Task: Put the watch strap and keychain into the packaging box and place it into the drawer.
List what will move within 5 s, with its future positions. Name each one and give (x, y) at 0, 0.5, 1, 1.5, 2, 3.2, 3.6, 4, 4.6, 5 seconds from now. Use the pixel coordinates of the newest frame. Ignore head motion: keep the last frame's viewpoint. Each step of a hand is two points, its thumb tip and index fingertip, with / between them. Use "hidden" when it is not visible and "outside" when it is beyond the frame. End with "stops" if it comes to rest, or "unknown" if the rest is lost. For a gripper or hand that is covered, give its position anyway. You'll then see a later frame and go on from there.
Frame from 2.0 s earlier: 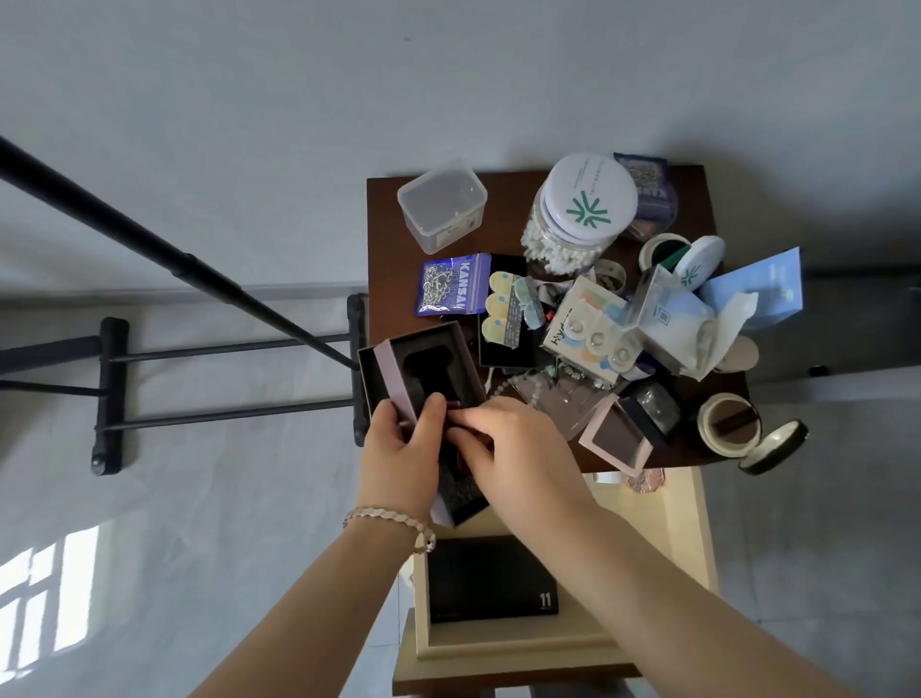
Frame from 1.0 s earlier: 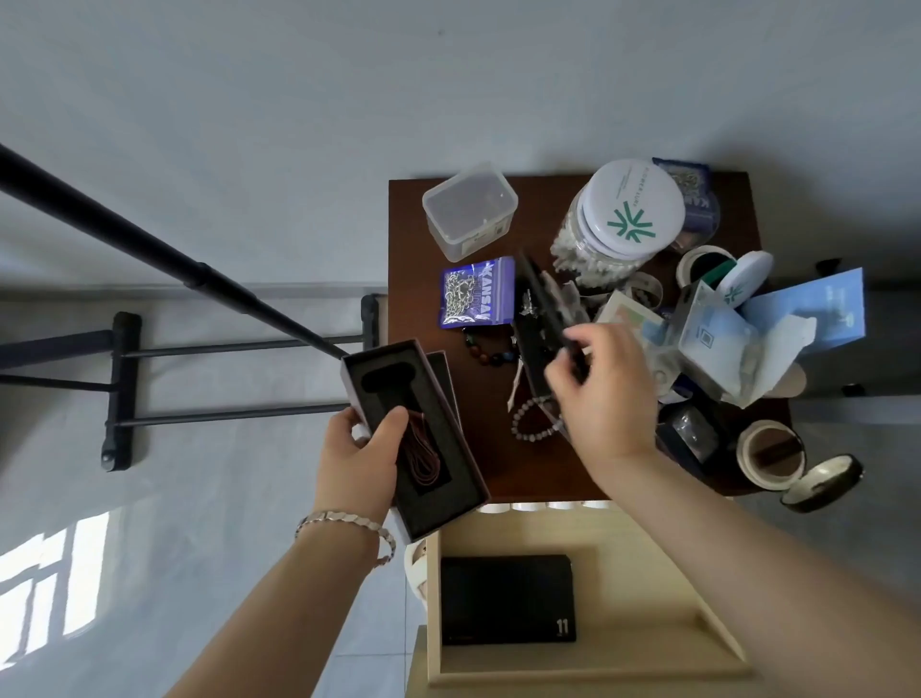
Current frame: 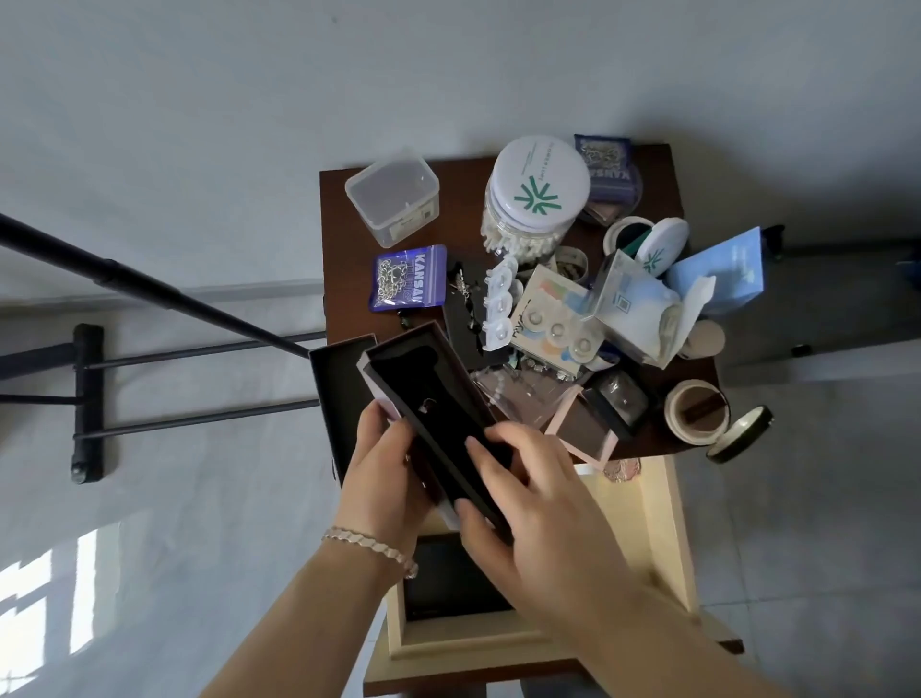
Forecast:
dark purple box base: (432, 425) (438, 423) (455, 424) (447, 441) (418, 427) (429, 431) (466, 455) (491, 475) (514, 485) (512, 497)
black foam insert: (449, 422) (457, 415) (472, 418) (451, 441) (419, 426) (431, 431) (472, 455) (499, 477) (520, 487) (520, 501)
metal keychain with red ornaments: hidden hidden hidden hidden hidden (508, 379) (494, 475) (541, 500) (551, 494) (534, 486)
left hand: (422, 414)/(433, 396) (436, 426)/(431, 389) (457, 436)/(454, 388) (416, 395)/(430, 391) (423, 454)/(407, 387) (438, 450)/(428, 410) (475, 469)/(462, 449) (498, 486)/(488, 444) (524, 511)/(509, 442) (494, 446)/(496, 457)
right hand: (465, 486)/(465, 441) (478, 473)/(468, 409) (484, 464)/(476, 410) (493, 468)/(493, 410) (479, 411)/(463, 418) (565, 441)/(532, 432) (522, 526)/(527, 487) (535, 510)/(522, 475) (556, 479)/(541, 486) (546, 469)/(531, 481)

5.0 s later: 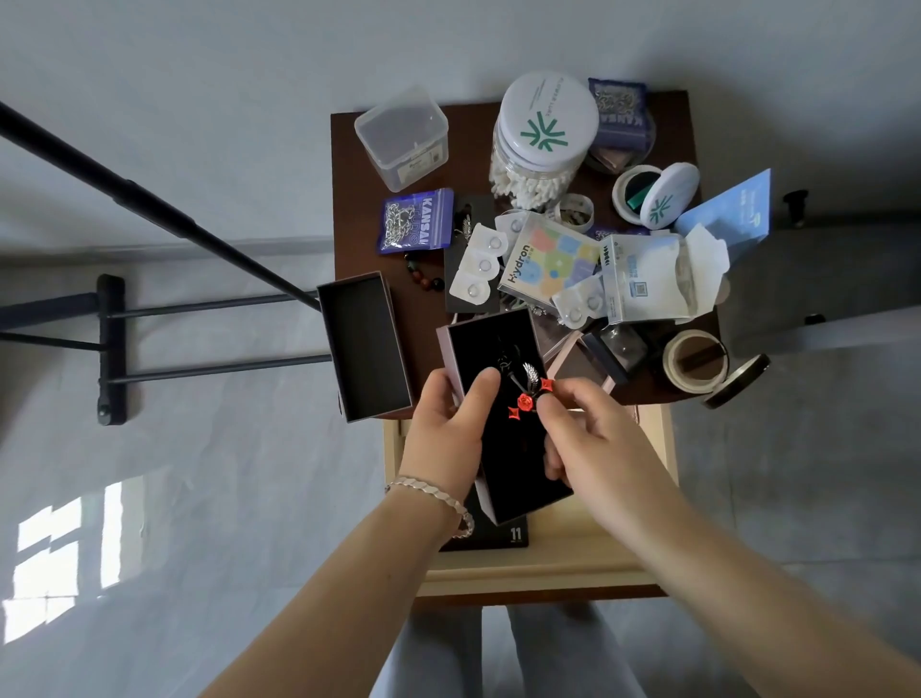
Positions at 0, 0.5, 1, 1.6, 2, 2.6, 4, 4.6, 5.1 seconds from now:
dark purple box base: (505, 414) (505, 416) (512, 425) (517, 432) (516, 423) (451, 410) (446, 422) (589, 471) hidden
dark purple box lid: (366, 345) (366, 345) (366, 345) (366, 345) (366, 345) (366, 345) (480, 413) (629, 465) (615, 486)
black foam insert: (511, 413) (514, 415) (520, 422) (518, 432) (516, 423) (451, 410) hidden hidden hidden
metal keychain with red ornaments: (525, 402) (530, 393) (522, 390) (518, 396) (519, 393) (449, 377) hidden hidden hidden
left hand: (490, 366)/(491, 377) (507, 384)/(498, 391) (510, 410)/(511, 378) (500, 389)/(510, 385) (503, 376)/(513, 367) (421, 363)/(434, 382) (457, 359)/(468, 350) (587, 417)/(602, 404) (519, 467)/(545, 460)
right hand: (537, 387)/(523, 397) (536, 388)/(532, 390) (522, 394)/(538, 361) (512, 395)/(552, 356) (534, 391)/(522, 367) (447, 446)/(459, 410) (443, 442)/(495, 410) (587, 465)/(629, 463) (582, 489)/(633, 449)

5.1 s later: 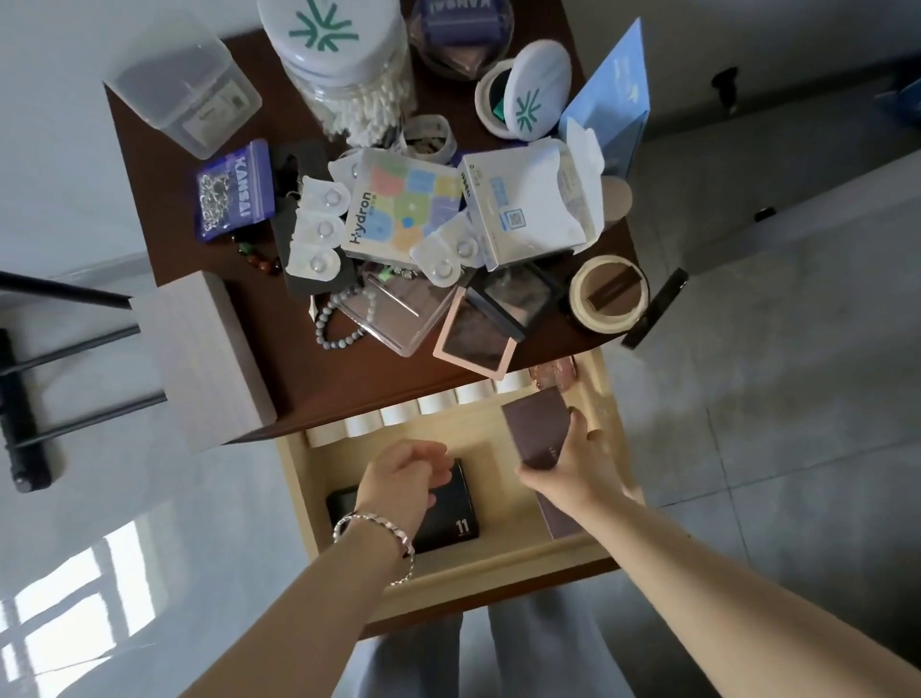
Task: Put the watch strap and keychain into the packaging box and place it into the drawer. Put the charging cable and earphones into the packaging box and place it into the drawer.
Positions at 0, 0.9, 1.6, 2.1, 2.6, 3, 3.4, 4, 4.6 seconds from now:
dark purple box lid: (548, 458) (553, 450) (481, 465) (477, 476) (480, 494) stops
pale pink box lid: (202, 360) (202, 360) (202, 360) (202, 360) (202, 360) (212, 358) (185, 377) (255, 358) (267, 358)
pale pink box base: hidden hidden hidden hidden hidden hidden (186, 343) (231, 403) (268, 373)
left hand: (422, 465)/(447, 452) (400, 480)/(420, 469) (370, 495)/(389, 484) (371, 480)/(390, 473) (250, 421)/(261, 384) (138, 357)/(180, 369) (98, 353)/(181, 348) (136, 381)/(176, 375) (210, 346)/(196, 346)
right hand: (515, 467)/(569, 407) (524, 462)/(587, 393) (471, 446)/(518, 425) (468, 465)/(467, 407) (389, 437)/(389, 430) (176, 389)/(248, 336) (109, 433)/(168, 360) (239, 381)/(236, 365) (320, 239)/(314, 224)

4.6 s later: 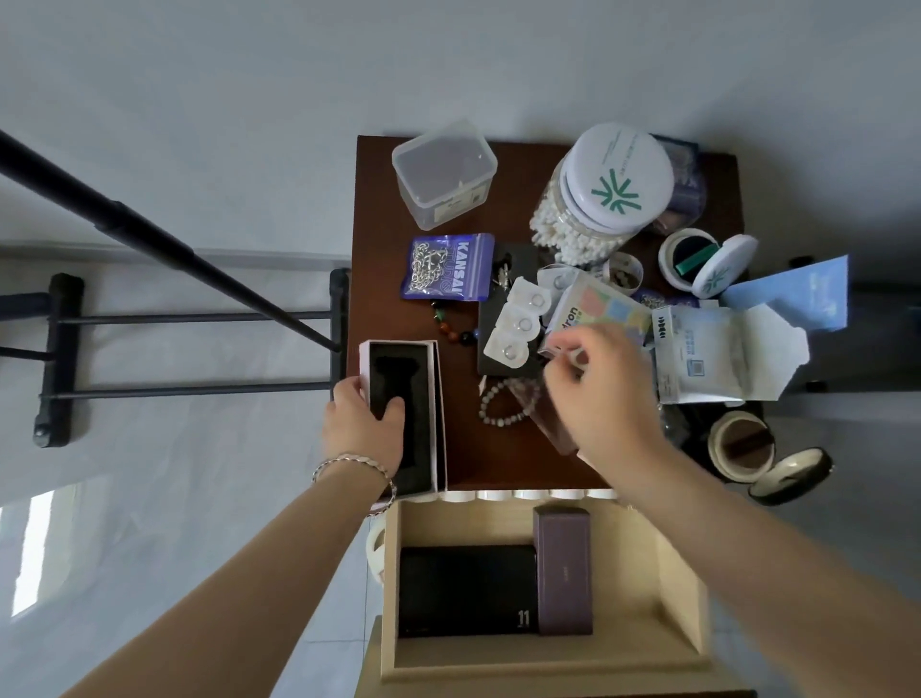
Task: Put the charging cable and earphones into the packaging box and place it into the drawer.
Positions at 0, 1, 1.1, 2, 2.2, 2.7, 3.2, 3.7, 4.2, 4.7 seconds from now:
pale pink box base: (400, 419) (400, 395) stops
white printed strap: (564, 353) (854, 172) outside hidden hidden hidden hidden hidden hidden hidden
left hand: (397, 394)/(374, 386) (742, 304)/(658, 184) (807, 259)/(717, 164) unknown
right hand: (558, 346)/(549, 329) (858, 163)/outside outside unknown

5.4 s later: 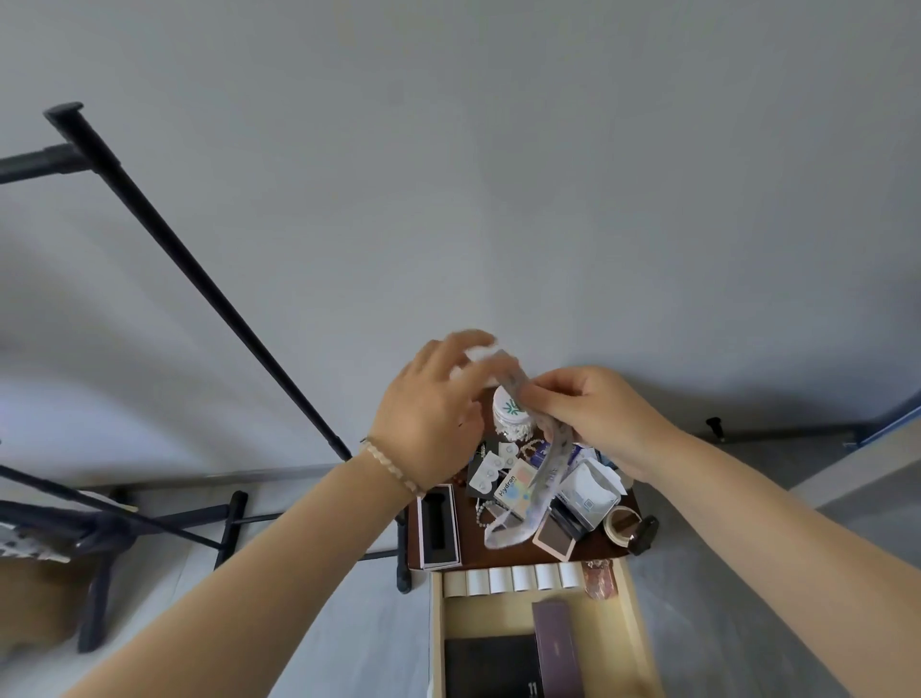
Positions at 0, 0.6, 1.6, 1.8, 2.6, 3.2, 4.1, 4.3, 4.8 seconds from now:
white printed strap: (535, 410) (533, 398) (510, 409) (521, 417) (508, 388) (507, 385) (494, 388) (499, 388) (511, 414)
left hand: (474, 390)/(509, 353) (516, 383)/(522, 386) (505, 372)/(494, 368) (533, 393)/(523, 388) (471, 355)/(476, 371) (486, 373)/(489, 389) (479, 362)/(486, 377) (477, 364)/(488, 378) (496, 412)/(505, 410)
right hand: (505, 391)/(505, 407) (515, 391)/(515, 392) (510, 399)/(508, 381) (508, 398)/(505, 382) (507, 385)/(507, 388) (498, 400)/(499, 374) (498, 388)/(501, 375) (509, 393)/(506, 377) (495, 394)/(509, 402)

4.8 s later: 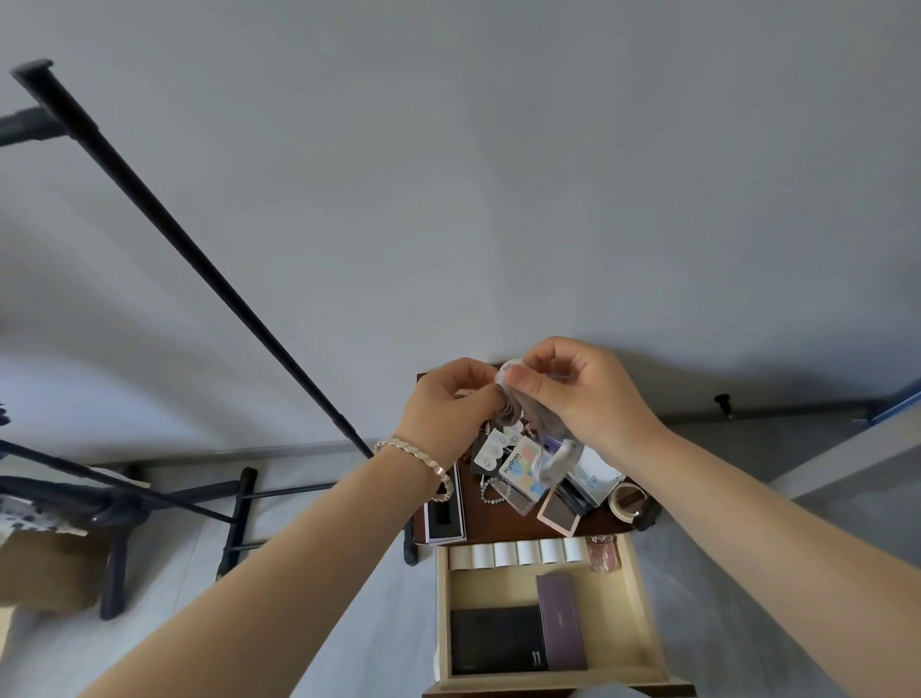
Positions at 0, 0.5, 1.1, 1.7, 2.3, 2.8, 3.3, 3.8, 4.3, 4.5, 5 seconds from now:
pale pink box base: (445, 505) (445, 505) (445, 505) (445, 505) (445, 505) (445, 505) (445, 505) (434, 484) (435, 476) (438, 470) (444, 467)
white printed strap: (515, 391) (508, 392) (494, 383) (494, 385) (471, 375) (471, 378) (474, 453) (464, 484) (447, 486) (452, 485) (454, 482)
left hand: (500, 389)/(509, 388) (489, 376)/(493, 370) (455, 374)/(455, 369) (494, 384)/(502, 373) (449, 357)/(461, 365) (446, 361)/(463, 366) (480, 439)/(489, 446) (430, 489)/(412, 485) (439, 484)/(431, 492) (448, 480)/(440, 486) (450, 476)/(444, 478)
right hand: (498, 371)/(512, 380) (514, 393)/(506, 387) (527, 382)/(516, 401) (497, 389)/(493, 382) (489, 396)/(489, 375) (494, 384)/(494, 366) (467, 467)/(460, 422) (460, 486)/(460, 491) (443, 483)/(451, 480) (447, 486)/(454, 484) (454, 490)/(455, 491)

